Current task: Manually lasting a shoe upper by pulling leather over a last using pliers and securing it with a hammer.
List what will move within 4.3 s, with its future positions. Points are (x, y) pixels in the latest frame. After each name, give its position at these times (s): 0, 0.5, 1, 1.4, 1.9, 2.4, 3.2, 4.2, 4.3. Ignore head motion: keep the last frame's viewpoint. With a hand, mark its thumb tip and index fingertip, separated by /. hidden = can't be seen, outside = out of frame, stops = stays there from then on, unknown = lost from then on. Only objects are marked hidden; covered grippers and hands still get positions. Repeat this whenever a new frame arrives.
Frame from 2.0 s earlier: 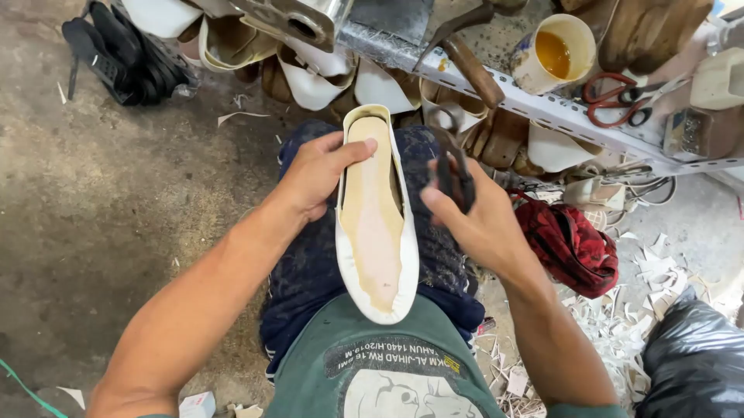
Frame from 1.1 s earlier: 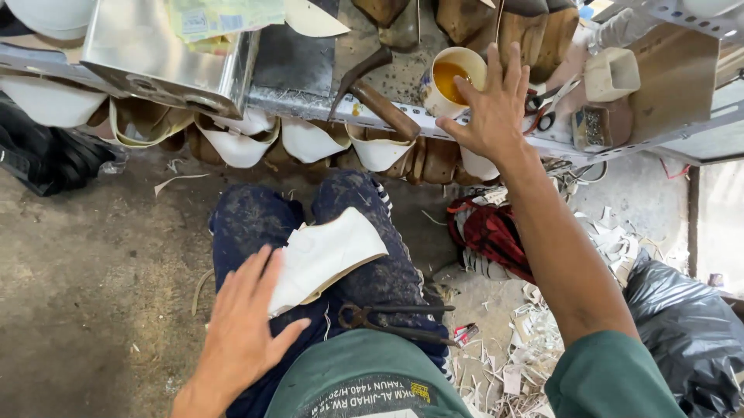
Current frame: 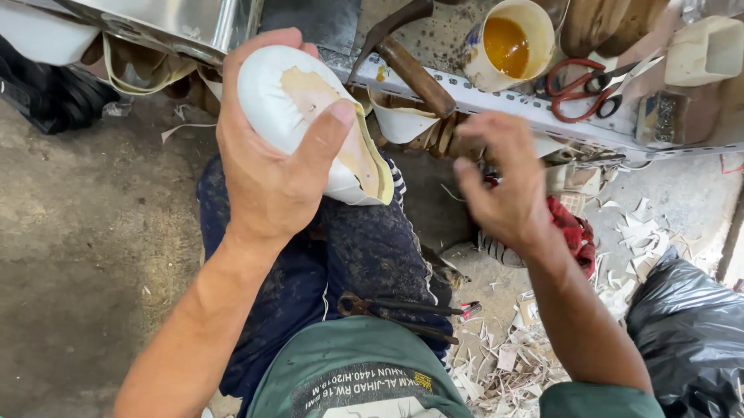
white shoe on a last, partly lasted: (314, 125) (336, 104) (325, 183) (336, 265) (346, 284) (359, 289) (337, 281) (338, 282) (347, 284)
left hand: (347, 109)/(294, 42) (361, 72)/(318, 24) (348, 197)/(291, 125) (348, 315)/(291, 283) (376, 365)/(320, 352) (382, 376)/(329, 334) (349, 350)/(275, 300) (361, 346)/(285, 303) (374, 351)/(298, 310)
right hand: (464, 159)/(463, 131) (417, 186)/(388, 164) (417, 215)/(393, 192) (419, 234)/(394, 210) (406, 253)/(393, 222) (389, 258)/(388, 220) (372, 236)/(367, 221) (398, 242)/(410, 204) (386, 278)/(369, 242)

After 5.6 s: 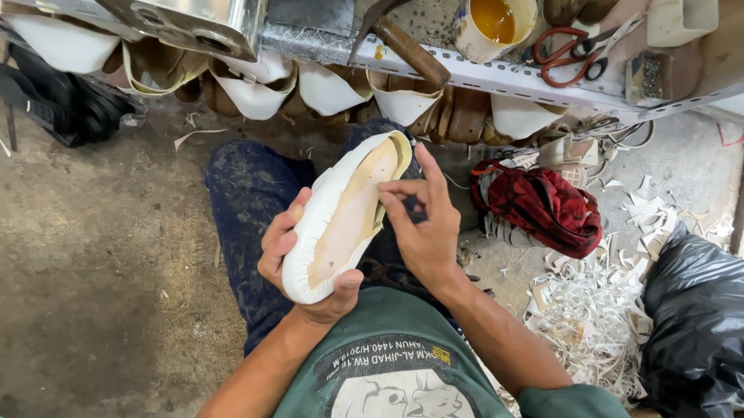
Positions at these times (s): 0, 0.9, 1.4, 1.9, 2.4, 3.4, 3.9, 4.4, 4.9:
white shoe on a last, partly lasted: (344, 216) (335, 235) (336, 251) (335, 209) (328, 215) (338, 214) (330, 220) (347, 212) (340, 301)
dark metal lasting pliers: hidden (404, 281) (427, 230) (442, 230) (435, 233) (433, 231) (432, 229) (439, 226) (438, 191)
left hand: (361, 277)/(293, 237) (362, 192)/(340, 156) (333, 197)/(313, 149) (344, 233)/(333, 197) (340, 204)/(310, 164) (370, 212)/(346, 166) (336, 240)/(318, 214) (355, 205)/(307, 130) (297, 397)/(353, 248)
right hand: (384, 193)/(420, 146) (428, 287)/(422, 269) (414, 254)/(406, 255) (424, 249)/(416, 255) (420, 249)/(412, 256) (420, 247)/(411, 255) (418, 247)/(410, 254) (425, 238)/(415, 240) (412, 273)/(403, 263)

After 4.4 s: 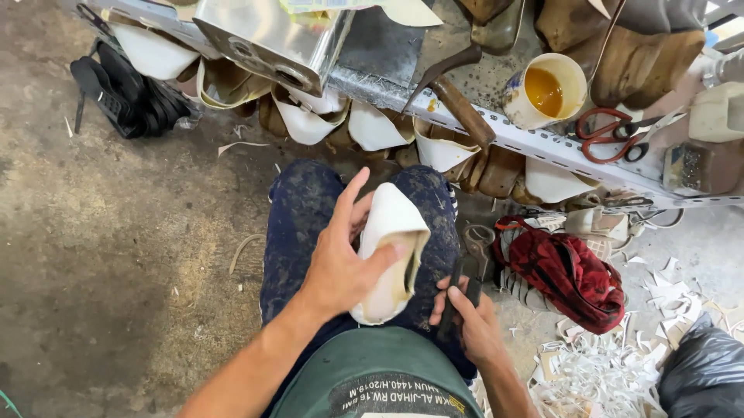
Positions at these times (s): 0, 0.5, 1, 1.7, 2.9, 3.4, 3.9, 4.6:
white shoe on a last, partly lasted: (389, 253) (424, 360) (357, 303) (364, 216) (369, 235) (366, 228) (383, 239) (381, 230)
dark metal lasting pliers: (467, 279) (477, 246) (465, 260) (407, 268) (413, 276) (424, 326) (439, 340) (439, 340)
white shoe on a last, fully lasted: hidden hidden hidden hidden hidden hidden outside (558, 318)
left hand: (399, 248)/(365, 171) outside/(431, 308) (366, 322)/(315, 274) (368, 243)/(351, 171) (385, 254)/(353, 187) (385, 240)/(352, 183) (407, 253)/(387, 206) (442, 261)/(450, 202)
right hand: (450, 288)/(439, 287) (437, 323)/(427, 309) (444, 278)/(433, 276) (403, 307)/(409, 261) (409, 292)/(403, 282) (433, 364)/(441, 324) outside (565, 294)/(537, 259)

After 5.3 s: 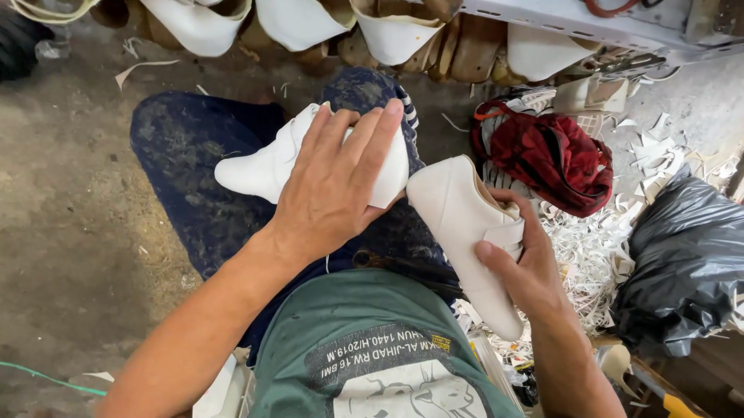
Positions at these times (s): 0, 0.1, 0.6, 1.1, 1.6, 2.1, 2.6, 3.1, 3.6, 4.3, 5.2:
white shoe on a last, partly lasted: (314, 160) (307, 159) (299, 164) (293, 178) (295, 179) (307, 203) (320, 224) (321, 211) (327, 211) (325, 206) (314, 232)
white shoe on a last, fully lasted: (467, 238) (471, 241) (496, 227) (534, 167) (537, 167) (596, 278) hidden outside outside hidden hidden
wooden-handled cobbler's hammer: (442, 7) (442, 7) (442, 7) (442, 7) (442, 7) (442, 7) (442, 7) outside (423, 109) (412, 198) (473, 209)
left hand: (400, 182)/(393, 111) (395, 189)/(389, 107) (401, 174)/(391, 118) (371, 179)/(369, 182) (364, 180)/(367, 186) (288, 140)/(250, 83) (309, 147)/(309, 117) (326, 143)/(316, 107) (329, 143)/(324, 102) (311, 145)/(317, 97) (255, 197)/(268, 171)
right hand: (479, 246)/(487, 196) (478, 248)/(489, 195) (490, 231)/(497, 175) (496, 185)/(455, 129) (500, 187)/(460, 132) outside/(726, 174) unknown

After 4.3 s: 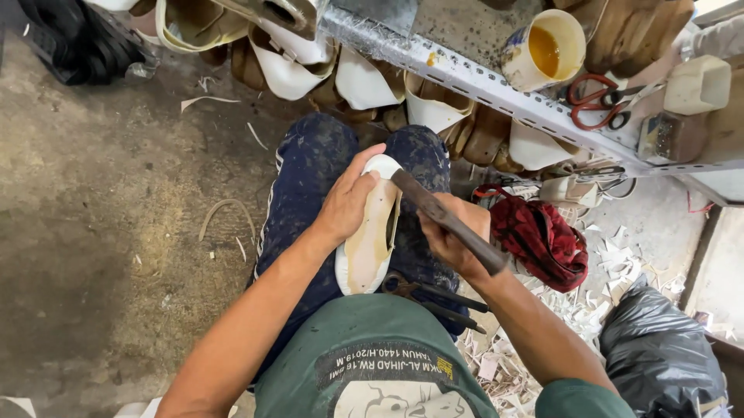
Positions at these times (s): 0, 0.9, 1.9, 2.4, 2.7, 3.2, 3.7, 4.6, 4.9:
white shoe on a last, partly lasted: (370, 226) (352, 249) (365, 164) (371, 180) (361, 159) (358, 158) (355, 169) (375, 139) (371, 134)
dark metal lasting pliers: (430, 300) (430, 300) (430, 300) (422, 296) (455, 281) (393, 217) (401, 224) (404, 173) (400, 170)
wooden-handled cobbler's hammer: (450, 226) (517, 230) (452, 41) (459, 67) stops
left hand: (373, 173)/(384, 141) (311, 209)/(327, 190) (355, 176)/(349, 143) (363, 206)/(372, 183) (344, 180)/(354, 140) (355, 179)/(358, 155) (358, 197)/(368, 178) (365, 150)/(372, 130) (367, 144)/(372, 126)
right hand: (419, 207)/(426, 200) (503, 223)/(488, 219) (440, 67)/(459, 26) (441, 310)/(444, 298) (446, 295)/(420, 274) (389, 235)/(390, 215) (402, 246)/(400, 240) (409, 202)/(413, 200) (402, 201)/(414, 193)

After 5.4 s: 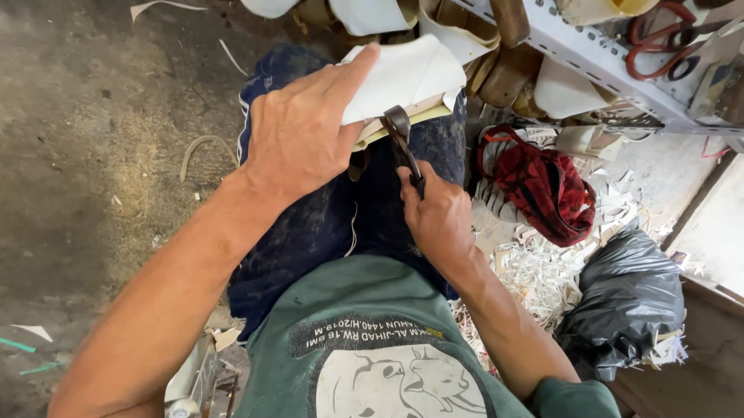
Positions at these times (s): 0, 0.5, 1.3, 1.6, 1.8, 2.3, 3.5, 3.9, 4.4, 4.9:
white shoe on a last, partly lasted: (378, 95) (375, 123) (379, 112) (370, 111) (362, 112) (372, 117) (364, 126) (380, 131) (408, 139) (485, 133)
dark metal lasting pliers: (405, 149) (402, 185) (446, 144) (425, 145) (416, 155) (425, 181) (443, 167) (517, 182) (563, 178) (708, 305)
left hand: (362, 117)/(369, 47) (375, 168)/(389, 82) (388, 105)/(387, 56) (384, 104)/(383, 55) (378, 115)/(381, 54) (369, 134)/(391, 72) (416, 126)/(415, 66) (428, 100)/(428, 53) (447, 142)/(476, 67) (466, 174)/(518, 108)
right hand: (402, 176)/(405, 174) (396, 203)/(405, 211) (425, 168)/(447, 128) (420, 166)/(427, 123) (413, 172)/(420, 127) (409, 188)/(434, 133) (445, 192)/(445, 168) (476, 191)/(510, 128) (487, 182)/(527, 152) (651, 281)/(622, 228)

